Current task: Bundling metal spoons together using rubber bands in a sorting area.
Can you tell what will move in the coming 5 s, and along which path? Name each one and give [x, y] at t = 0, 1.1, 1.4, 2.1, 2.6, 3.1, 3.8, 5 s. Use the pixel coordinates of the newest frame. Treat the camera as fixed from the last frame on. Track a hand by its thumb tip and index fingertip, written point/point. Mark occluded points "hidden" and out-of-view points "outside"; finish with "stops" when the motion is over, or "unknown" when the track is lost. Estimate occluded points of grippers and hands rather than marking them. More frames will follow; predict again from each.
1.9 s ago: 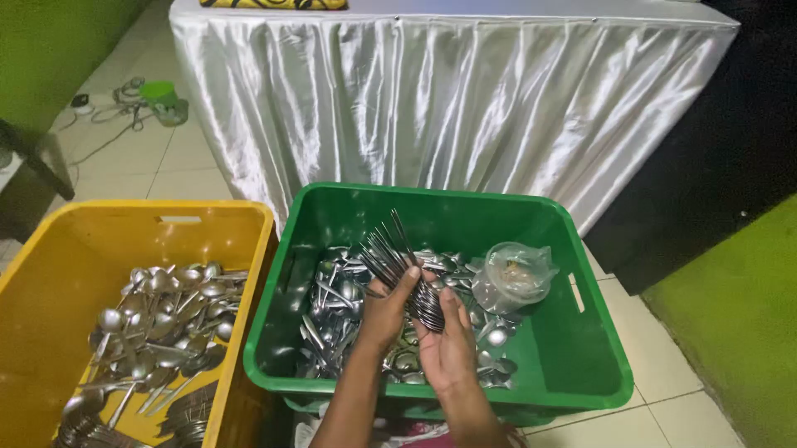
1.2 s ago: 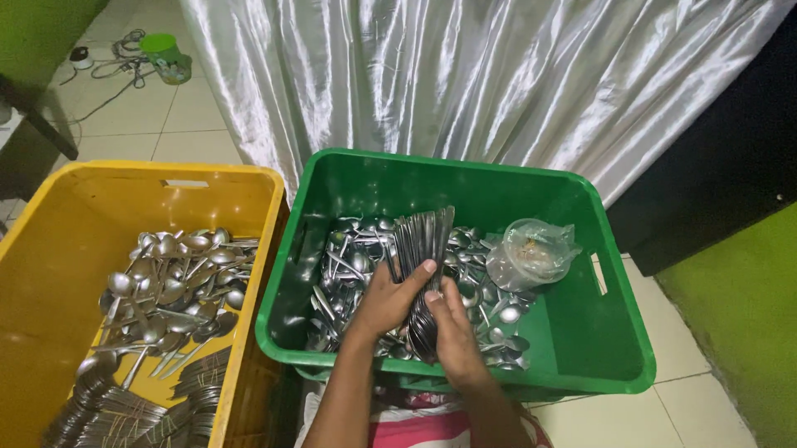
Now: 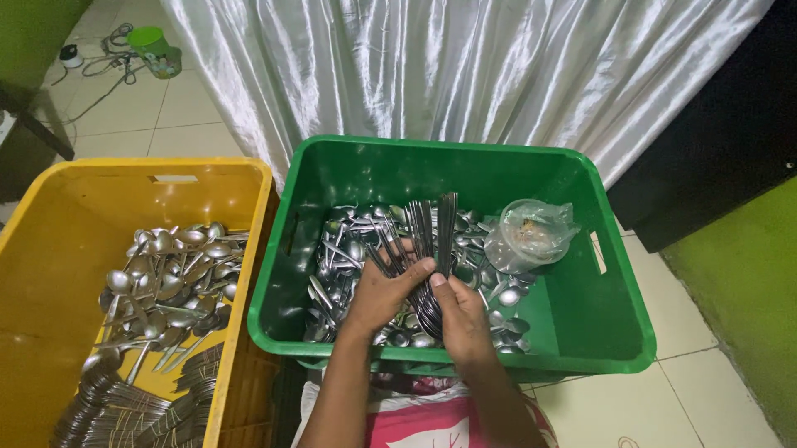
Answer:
bunch of metal spoons: [423, 264] [424, 267] [425, 268] [426, 267] [432, 262] [436, 263] [410, 284] [433, 272]
left hand: [428, 268]/[422, 256] [424, 259]/[423, 257] [426, 255]/[421, 254] [414, 247]/[417, 251] [433, 265]/[419, 248] [427, 265]/[415, 249] [431, 254]/[415, 276] [421, 266]/[420, 250]
right hand: [439, 281]/[419, 286] [427, 282]/[423, 307] [433, 281]/[426, 310] [434, 272]/[424, 295] [427, 277]/[426, 285] [436, 278]/[428, 286] [408, 313]/[394, 307] [427, 282]/[421, 285]

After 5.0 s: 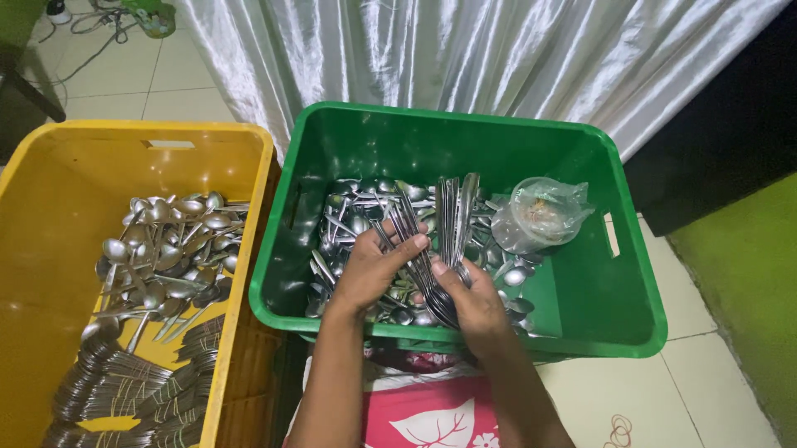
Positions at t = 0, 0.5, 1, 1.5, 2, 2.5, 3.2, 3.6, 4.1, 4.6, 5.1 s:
bunch of metal spoons: [440, 251] [437, 253] [432, 257] [423, 257] [428, 254] [430, 254] [433, 256] [438, 252] [433, 256] [410, 271] [407, 268]
left hand: [427, 245]/[426, 228] [433, 244]/[425, 229] [440, 245]/[428, 224] [424, 241]/[422, 226] [425, 243]/[419, 226] [433, 240]/[423, 231] [431, 236]/[429, 246] [433, 233]/[426, 240] [433, 242]/[425, 234] [386, 209]/[396, 245] [362, 207]/[400, 221]
right hand: [433, 262]/[426, 264] [420, 270]/[419, 274] [430, 272]/[420, 278] [433, 283]/[434, 272] [439, 269]/[420, 271] [434, 278]/[423, 272] [448, 266]/[430, 279] [450, 262]/[432, 272] [431, 296]/[426, 291] [403, 308]/[400, 310] [395, 329]/[392, 307]

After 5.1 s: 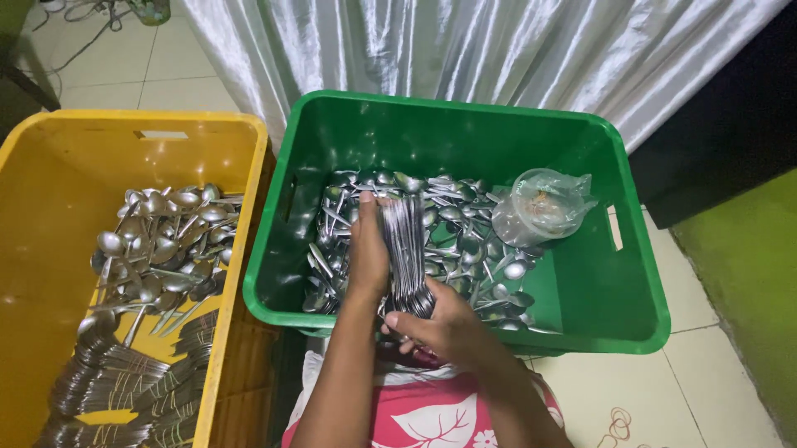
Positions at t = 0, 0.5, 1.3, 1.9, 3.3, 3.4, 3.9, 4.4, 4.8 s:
bunch of metal spoons: [406, 261] [447, 237] [443, 242] [409, 261] [421, 267] [423, 266] [419, 257] [432, 249] [426, 251]
left hand: [361, 199]/[400, 213] [443, 239]/[440, 243] [448, 246]/[470, 265] [425, 235]/[447, 245] [450, 252]/[451, 252] [449, 250]/[451, 255] [440, 240]/[438, 259] [451, 268]/[463, 288] [451, 257]/[450, 285]
right hand: [395, 323]/[391, 301] [430, 279]/[434, 277] [436, 289]/[419, 276] [436, 297]/[411, 300] [436, 323]/[418, 296] [430, 303]/[420, 295] [405, 337]/[410, 327] [424, 327]/[422, 289] [479, 314]/[462, 315]

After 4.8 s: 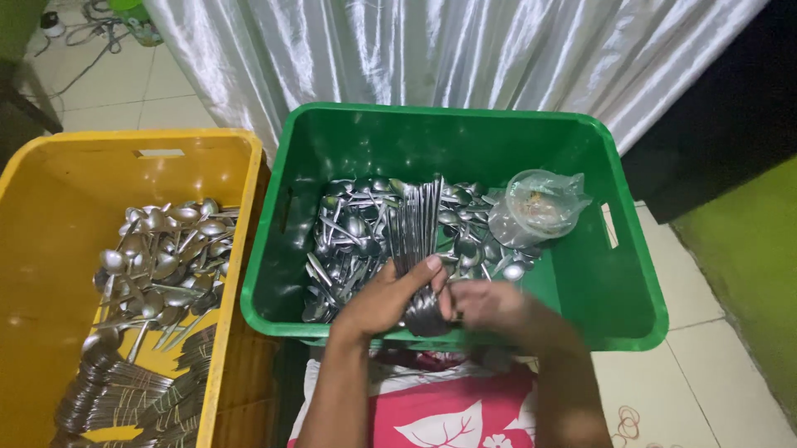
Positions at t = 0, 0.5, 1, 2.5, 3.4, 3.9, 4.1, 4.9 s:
bunch of metal spoons: [417, 255] [472, 276] [500, 237] [412, 198] [438, 202] [449, 203] [458, 205] [473, 230]
yellow rubber band: hidden hidden hidden hidden [559, 192] [576, 170] [598, 179] [496, 221]
left hand: [441, 260]/[441, 288] [495, 307]/[490, 285] [487, 301]/[474, 254] [439, 243]/[387, 238] [453, 251]/[447, 244] [461, 254]/[415, 234] [466, 260]/[459, 242] [482, 286]/[477, 272]
right hand: [469, 315]/[455, 318] [454, 265]/[441, 255] [508, 205]/[501, 205] [542, 203]/[541, 198] [558, 187]/[561, 194] [588, 170]/[598, 171] [620, 169]/[602, 168] [477, 226]/[472, 195]

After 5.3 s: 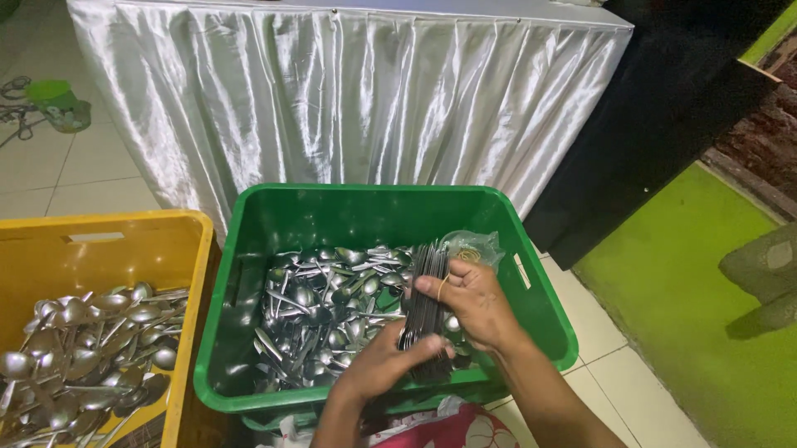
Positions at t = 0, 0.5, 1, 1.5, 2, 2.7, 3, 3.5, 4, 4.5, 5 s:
bunch of metal spoons: [426, 309] [423, 317] [444, 348] [453, 379] [387, 335] [416, 338] [419, 342] [421, 342] [424, 341] stops
yellow rubber band: [442, 286] [439, 293] [450, 318] [440, 358] [427, 334] [433, 325] [429, 328] [430, 328] [429, 326] [433, 326] [443, 329]
left hand: [437, 343]/[441, 348] [434, 331]/[436, 349] [460, 370]/[449, 394] [477, 408]/[489, 408] [366, 316]/[399, 352] [406, 340]/[420, 347] [407, 337]/[422, 356] [407, 333]/[424, 364] [409, 333]/[428, 352] [411, 330]/[430, 354] [413, 330]/[423, 350]
right hand: [422, 287]/[418, 278] [423, 298]/[416, 281] [446, 346]/[421, 294] [447, 390]/[426, 358] [502, 333]/[498, 358] [426, 339]/[422, 279] [419, 330]/[417, 284] [421, 321]/[413, 294] [420, 321]/[419, 296] [425, 324]/[425, 297] [432, 324]/[431, 291]

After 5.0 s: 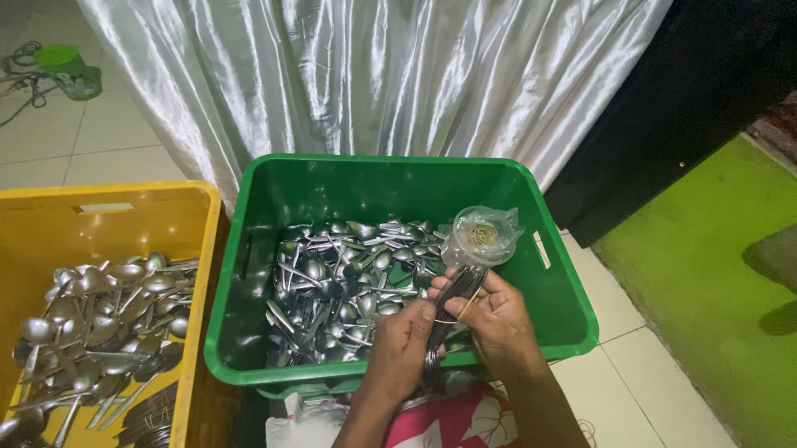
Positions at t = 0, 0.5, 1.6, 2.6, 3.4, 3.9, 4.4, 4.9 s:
bunch of metal spoons: [446, 317] [452, 326] [449, 307] [456, 316] [413, 312] [401, 309] [442, 321] [445, 347]
yellow rubber band: [462, 310] [461, 317] [453, 302] [478, 284] [433, 327] [429, 362] [470, 279] [443, 300]
left hand: [431, 310]/[441, 329] [428, 341]/[454, 329] [457, 334]/[448, 312] [467, 349]/[464, 337] [422, 311]/[428, 323] [393, 295]/[416, 309] [450, 324]/[451, 328] [457, 331]/[457, 358]
right hand: [452, 305]/[450, 270] [454, 310]/[458, 285] [450, 293]/[452, 271] [474, 308]/[456, 251] [481, 361]/[466, 376] [477, 427]/outside [461, 300]/[448, 240] [449, 315]/[421, 278]

